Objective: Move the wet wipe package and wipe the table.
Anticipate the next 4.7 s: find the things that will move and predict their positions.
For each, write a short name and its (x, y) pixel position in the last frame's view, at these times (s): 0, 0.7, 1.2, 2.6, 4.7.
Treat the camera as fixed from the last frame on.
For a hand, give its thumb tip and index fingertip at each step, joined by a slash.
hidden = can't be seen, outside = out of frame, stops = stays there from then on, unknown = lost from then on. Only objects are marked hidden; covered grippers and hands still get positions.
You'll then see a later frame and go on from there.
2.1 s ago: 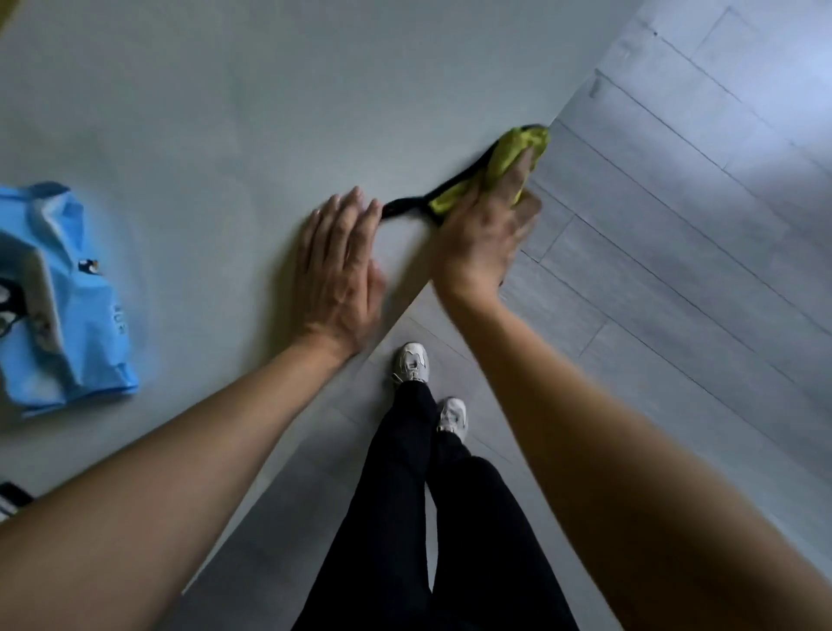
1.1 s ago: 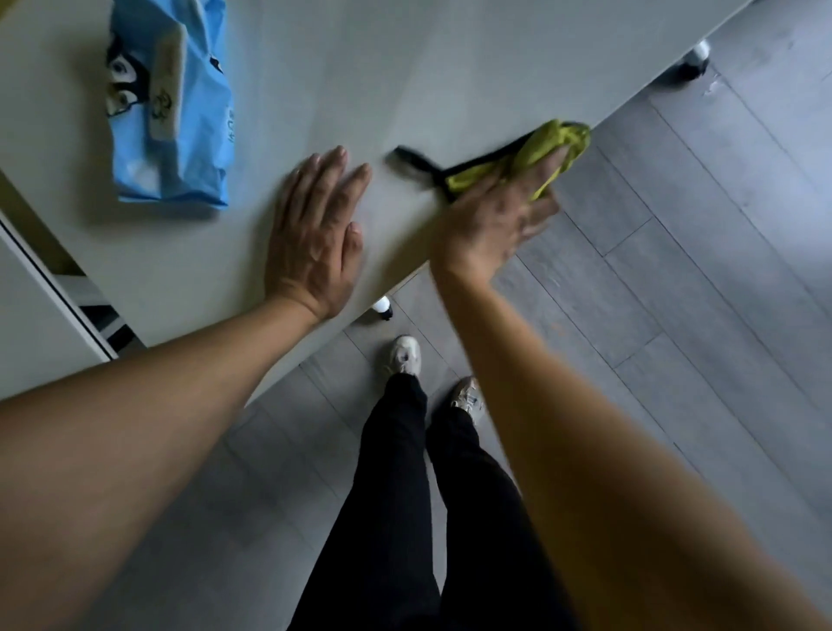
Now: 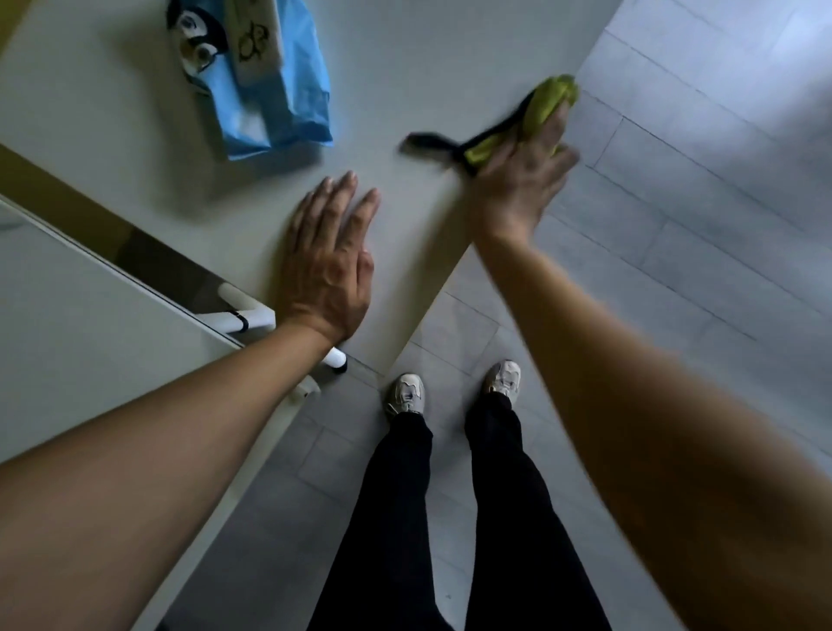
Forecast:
yellow-green cleaning cloth with black trim: (523, 126) (448, 252) (478, 163) (404, 149) (296, 312)
left hand: (363, 242)/(369, 183) (346, 247)/(354, 194) (339, 244)/(332, 193) (463, 267)/(398, 273) (386, 237)/(349, 263)
right hand: (519, 141)/(569, 110) (437, 265)/(491, 241) (468, 197)/(464, 125) (422, 174)/(366, 175) (298, 323)/(285, 355)

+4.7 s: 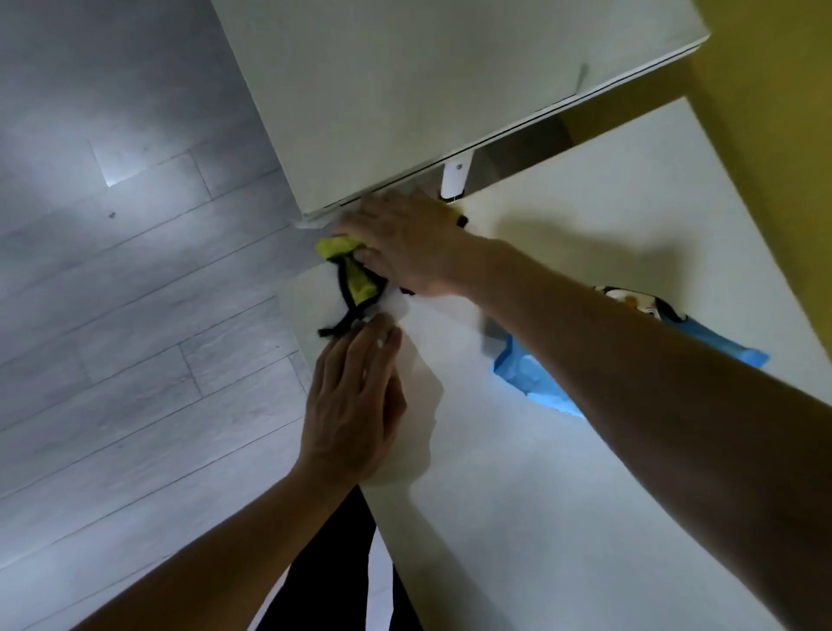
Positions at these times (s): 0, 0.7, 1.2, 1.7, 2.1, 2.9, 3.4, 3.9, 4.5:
yellow-green cleaning cloth with black trim: (374, 254) (413, 229) (598, 145) (653, 120) (645, 126) (703, 152) (744, 152) (725, 164) (685, 132)
left hand: (388, 368)/(386, 323) (392, 364)/(385, 324) (416, 338)/(411, 299) (484, 273)/(500, 235) (558, 207)/(562, 205) (678, 255)/(675, 205) (652, 248)/(693, 192) (651, 248)/(692, 192) (645, 247)/(661, 202)
right hand: (360, 249)/(345, 222) (391, 229)/(378, 198) (583, 138)/(576, 122) (661, 104)/(650, 86) (651, 114)/(643, 89) (730, 140)/(742, 135) (792, 135)/(785, 113) (730, 132)/(749, 101) (693, 98)/(723, 65)

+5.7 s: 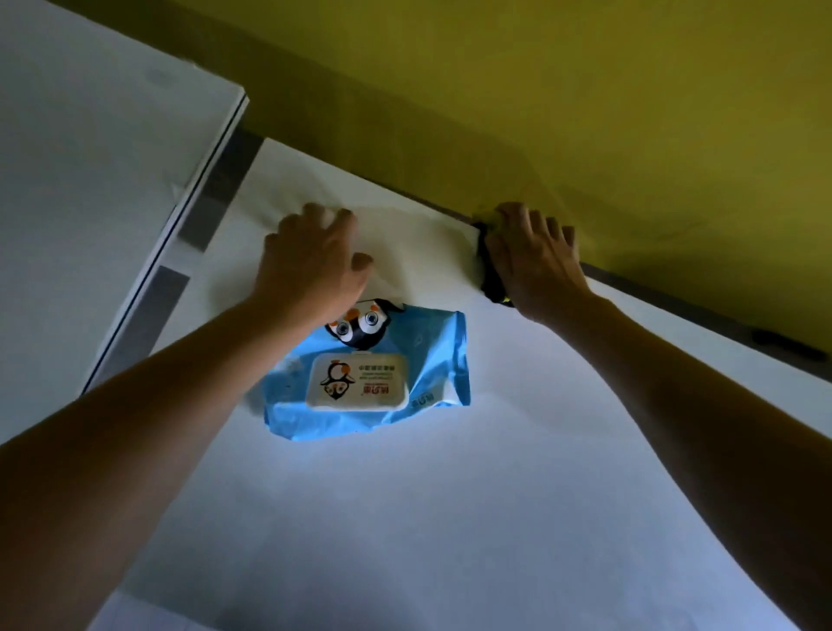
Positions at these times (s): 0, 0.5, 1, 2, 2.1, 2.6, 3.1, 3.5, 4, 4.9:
yellow-green cleaning cloth with black trim: (507, 258) (487, 248) (502, 256) (557, 278) (497, 247) (681, 332) (612, 303) (700, 337) (752, 361) (714, 347)
left hand: (365, 256)/(348, 223) (420, 275)/(407, 231) (443, 279)/(426, 260) (551, 407)/(546, 342) (550, 405)/(545, 340) (552, 404)/(547, 341) (551, 404)/(548, 342) (558, 406)/(554, 341) (554, 407)/(554, 343) (725, 484)/(725, 427)
right hand: (494, 232)/(503, 216) (477, 224)/(476, 211) (496, 228)/(500, 218) (549, 267)/(557, 230) (493, 235)/(499, 205) (691, 319)/(687, 296) (614, 289)/(616, 266) (714, 325)/(718, 311) (762, 356)/(770, 333) (726, 336)/(725, 314)

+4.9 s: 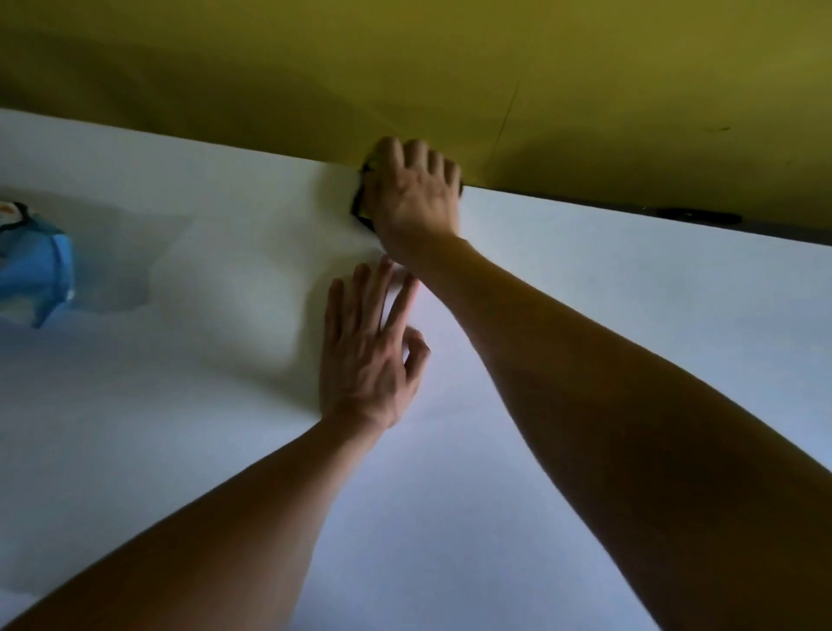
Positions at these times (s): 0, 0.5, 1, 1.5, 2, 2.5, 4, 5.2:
yellow-green cleaning cloth with black trim: (383, 193) (541, 218) (535, 219) (442, 200) (641, 229) (536, 221) (620, 233) outside
left hand: (406, 329)/(404, 273) (406, 325)/(407, 268) (400, 327)/(404, 269) (402, 325)/(407, 265) (406, 327)/(408, 268) (403, 329)/(404, 271) (650, 381)/(645, 316) (654, 379)/(648, 316)
right hand: (375, 173)/(387, 154) (547, 198)/(561, 183) (542, 209)/(554, 182) (432, 183)/(446, 165) (658, 213)/(671, 200) (538, 204)/(546, 187) (621, 211)/(620, 195) outside

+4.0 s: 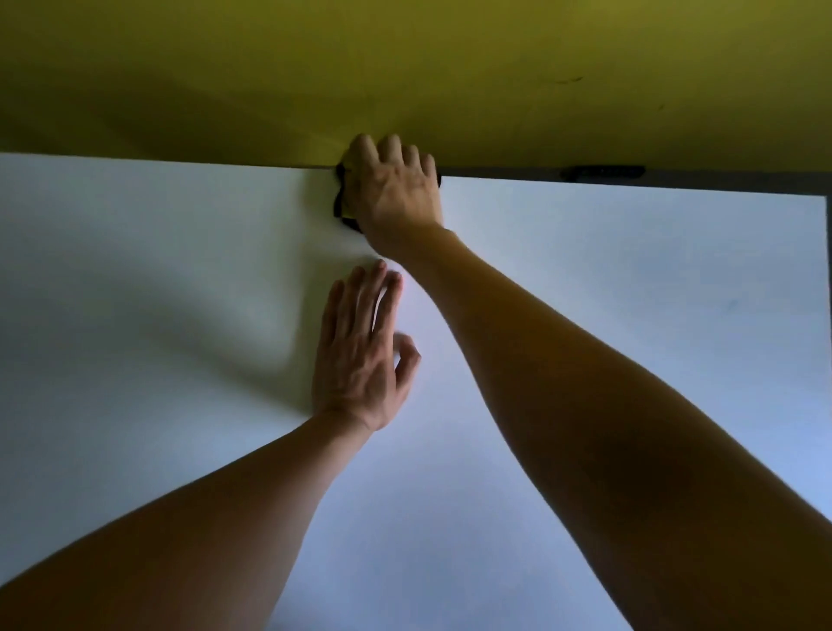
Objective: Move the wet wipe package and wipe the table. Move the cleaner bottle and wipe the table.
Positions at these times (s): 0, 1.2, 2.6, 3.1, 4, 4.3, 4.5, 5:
yellow-green cleaning cloth with black trim: (367, 193) (587, 197) (729, 208) (633, 205) (798, 217) (808, 307) (810, 380) outside
left hand: (398, 334)/(386, 272) (399, 332)/(387, 271) (608, 352)/(619, 296) (607, 351)/(621, 292) (616, 352)/(625, 294) (616, 355)/(622, 298) (621, 359)/(620, 302) (656, 460)/(653, 418)
right hand: (348, 170)/(362, 155) (588, 183)/(601, 170) (742, 186)/(745, 168) (636, 190)/(639, 164) outside (826, 307)/outside (802, 391)/outside outside

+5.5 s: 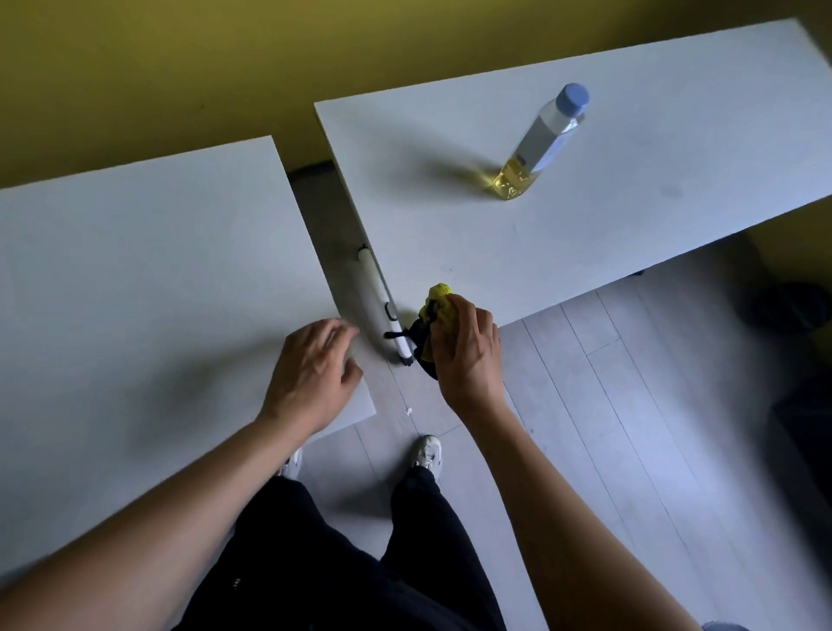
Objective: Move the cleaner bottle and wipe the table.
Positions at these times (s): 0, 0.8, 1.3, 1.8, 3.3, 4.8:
yellow-green cleaning cloth with black trim: (437, 328) (441, 286) (569, 251) (431, 276) (424, 239) (497, 196)
left hand: (347, 364)/(347, 340) (413, 378)/(409, 341) (418, 381)/(422, 342) (424, 401)/(422, 344) (415, 334)/(415, 317) (433, 255)/(412, 232)
right hand: (438, 328)/(449, 303) (432, 307)/(429, 273) (560, 258)/(567, 230) (430, 292)/(420, 261) (422, 254)/(413, 219) (491, 208)/(493, 175)

